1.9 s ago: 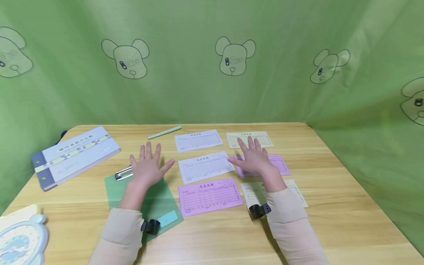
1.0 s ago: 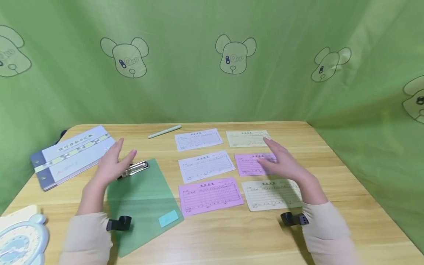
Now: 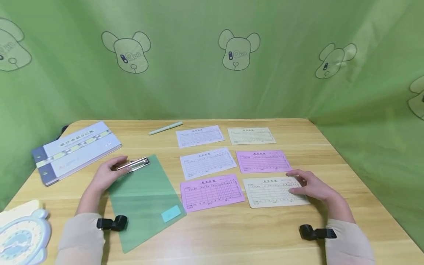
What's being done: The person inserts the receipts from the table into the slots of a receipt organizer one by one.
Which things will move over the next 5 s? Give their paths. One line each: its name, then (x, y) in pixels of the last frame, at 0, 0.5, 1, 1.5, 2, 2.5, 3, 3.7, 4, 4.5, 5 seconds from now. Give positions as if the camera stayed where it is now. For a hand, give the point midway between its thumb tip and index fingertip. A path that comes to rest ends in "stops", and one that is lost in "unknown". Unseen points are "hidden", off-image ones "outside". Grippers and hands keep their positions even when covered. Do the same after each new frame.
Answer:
pale yellow receipt: (276, 191) (275, 191) (275, 190) (274, 189) (276, 189) (276, 186) (280, 182) (245, 167) (214, 167) (174, 180) (151, 181)
right hand: (297, 182) (297, 184) (297, 186) (298, 187) (300, 175) (303, 180) (307, 181) (276, 163) (248, 161) (208, 167) (187, 169)

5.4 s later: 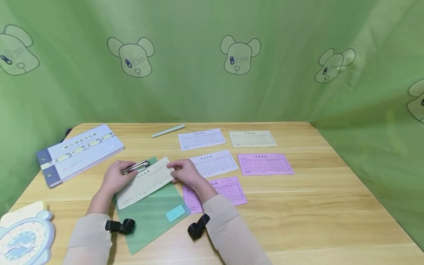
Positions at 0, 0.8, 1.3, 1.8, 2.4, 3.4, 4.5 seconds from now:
right hand: (180, 171) (175, 173) (175, 173) (171, 171) (169, 170) (210, 156) (246, 181)

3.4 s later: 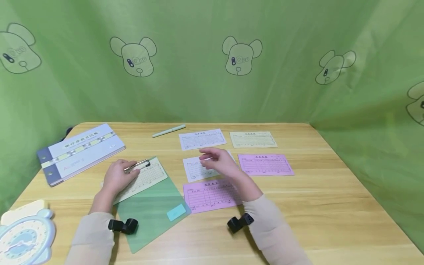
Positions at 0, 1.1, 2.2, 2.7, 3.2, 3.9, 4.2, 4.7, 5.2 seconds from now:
pink receipt: (214, 195) (214, 195) (216, 196) (221, 192) (222, 182) (190, 173) (176, 178) (156, 182) (146, 186)
right hand: (211, 156) (247, 181) (244, 181) (250, 184) (254, 175) (225, 166) (210, 167) (192, 173) (182, 174)

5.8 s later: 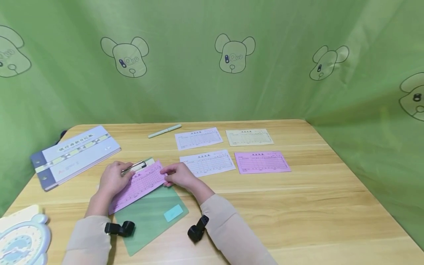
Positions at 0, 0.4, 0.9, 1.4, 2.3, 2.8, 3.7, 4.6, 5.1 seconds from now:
right hand: (174, 176) (172, 175) (172, 175) (169, 172) (168, 171) (177, 169) (237, 150) (286, 151) (294, 156)

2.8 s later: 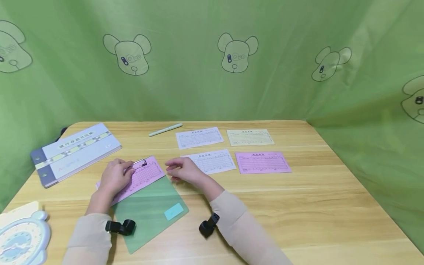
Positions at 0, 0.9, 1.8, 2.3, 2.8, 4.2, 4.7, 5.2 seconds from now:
pink receipt: (262, 163) (262, 163) (262, 163) (262, 163) (263, 163) (269, 158) (253, 151) (216, 149)
right hand: (178, 168) (238, 150) (287, 151) (295, 157) (290, 157) (301, 157) (283, 150) (250, 150)

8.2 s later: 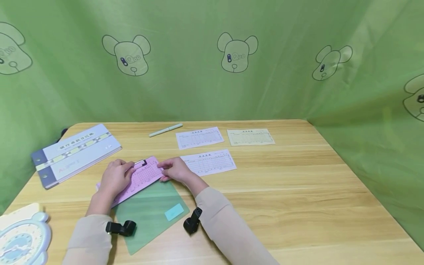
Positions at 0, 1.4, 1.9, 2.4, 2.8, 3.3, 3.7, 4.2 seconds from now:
right hand: (171, 170) (185, 165) (215, 154) (237, 151) (242, 154) (238, 156) stops

